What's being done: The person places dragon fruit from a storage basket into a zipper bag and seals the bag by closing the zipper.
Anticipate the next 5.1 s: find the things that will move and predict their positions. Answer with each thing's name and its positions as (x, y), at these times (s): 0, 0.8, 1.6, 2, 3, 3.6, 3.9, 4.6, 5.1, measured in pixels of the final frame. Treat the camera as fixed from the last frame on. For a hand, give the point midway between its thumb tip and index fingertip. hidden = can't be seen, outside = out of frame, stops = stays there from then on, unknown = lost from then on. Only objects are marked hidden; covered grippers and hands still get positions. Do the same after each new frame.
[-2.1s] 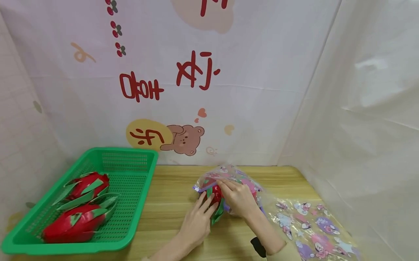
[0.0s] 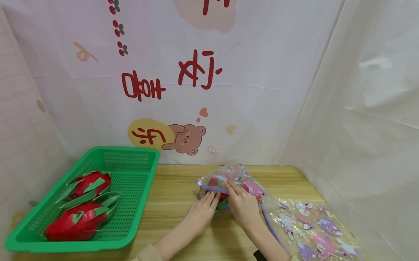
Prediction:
printed zipper bag: (234, 183) (233, 183) (231, 185) (228, 190) (228, 194) (231, 198) (230, 197) (226, 196) (223, 196)
dragon fruit: (218, 188) (219, 191) (221, 193) (221, 194) (221, 199) (221, 201) (220, 201) (222, 200) (218, 199)
left hand: (216, 206) (224, 213) (221, 202) (222, 204) (200, 195) (191, 194) (188, 195) (188, 204) (186, 206)
right hand: (228, 191) (227, 182) (223, 186) (226, 183) (232, 188) (225, 226) (238, 215) (257, 203) (258, 200)

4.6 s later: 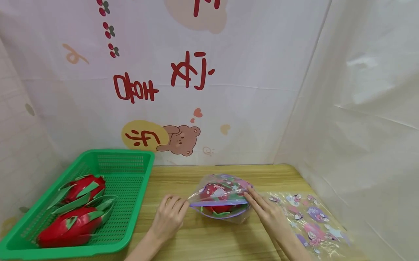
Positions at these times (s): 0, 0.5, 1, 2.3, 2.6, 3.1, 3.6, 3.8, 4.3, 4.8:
printed zipper bag: (221, 196) (218, 195) (208, 196) (216, 201) (217, 205) stops
dragon fruit: (217, 199) (213, 199) (202, 199) (206, 205) stops
left hand: (183, 204) (181, 206) (172, 210) (185, 226) (185, 232) (185, 236) (185, 235) (185, 236) (183, 240) (183, 234)
right hand: (252, 201) (252, 198) (241, 192) (259, 215) (263, 217) (258, 222) (199, 233) (186, 236) (184, 236) (200, 233)

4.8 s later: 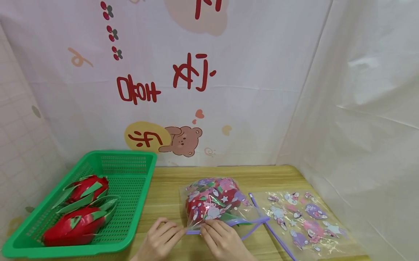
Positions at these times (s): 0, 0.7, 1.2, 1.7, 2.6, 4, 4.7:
printed zipper bag: (218, 204) (218, 206) (213, 204) (214, 203) (209, 206) (214, 202) (233, 183)
dragon fruit: (206, 207) (206, 207) (204, 206) (204, 206) (203, 207) (207, 196) (225, 180)
left hand: (184, 234) (183, 232) (173, 231) (172, 232) (164, 226) (143, 212) (142, 214)
right hand: (201, 233) (203, 231) (227, 230) (244, 231) (252, 233) (204, 206) (225, 186)

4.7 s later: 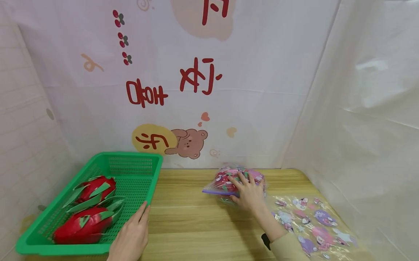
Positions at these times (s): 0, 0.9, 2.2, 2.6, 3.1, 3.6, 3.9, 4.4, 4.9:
printed zipper bag: (239, 183) (251, 182) (253, 190) stops
printed zipper bag: (313, 225) (313, 225) (325, 231) (330, 219) (288, 171) (248, 172) (223, 181) (210, 186) (196, 195)
dragon fruit: (230, 183) (243, 181) (245, 187) stops
right hand: (230, 188) (245, 185) (301, 220) (320, 213) (294, 185) (239, 186) (222, 197) (207, 203) (196, 207)

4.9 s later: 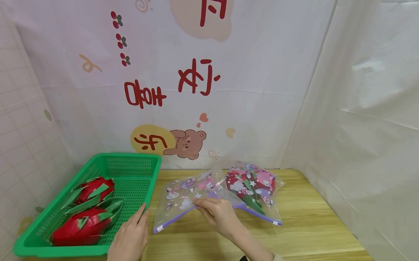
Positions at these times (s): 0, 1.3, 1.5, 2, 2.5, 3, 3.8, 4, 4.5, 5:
printed zipper bag: (194, 196) (190, 194) (190, 194) (192, 194) (190, 191) (192, 193) (197, 194) (198, 194) (198, 188) (195, 188)
left hand: (148, 218) (167, 221) (169, 219) (171, 224) (169, 209) (173, 216) (184, 225) (185, 223) (176, 216) (179, 219)
right hand: (195, 207) (194, 204) (194, 203) (196, 200) (195, 197) (194, 198) (200, 189) (201, 186) (200, 189) (198, 189)

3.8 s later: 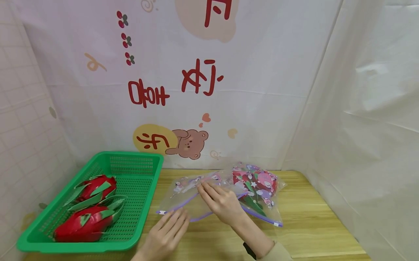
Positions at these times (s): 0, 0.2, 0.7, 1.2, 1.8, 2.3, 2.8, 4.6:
left hand: (186, 224) (187, 222) (178, 215) (181, 218) (180, 221) (179, 222) (181, 218) (95, 222)
right hand: (202, 189) (204, 186) (202, 188) (200, 188) (206, 175) (210, 171) (205, 177) (199, 177)

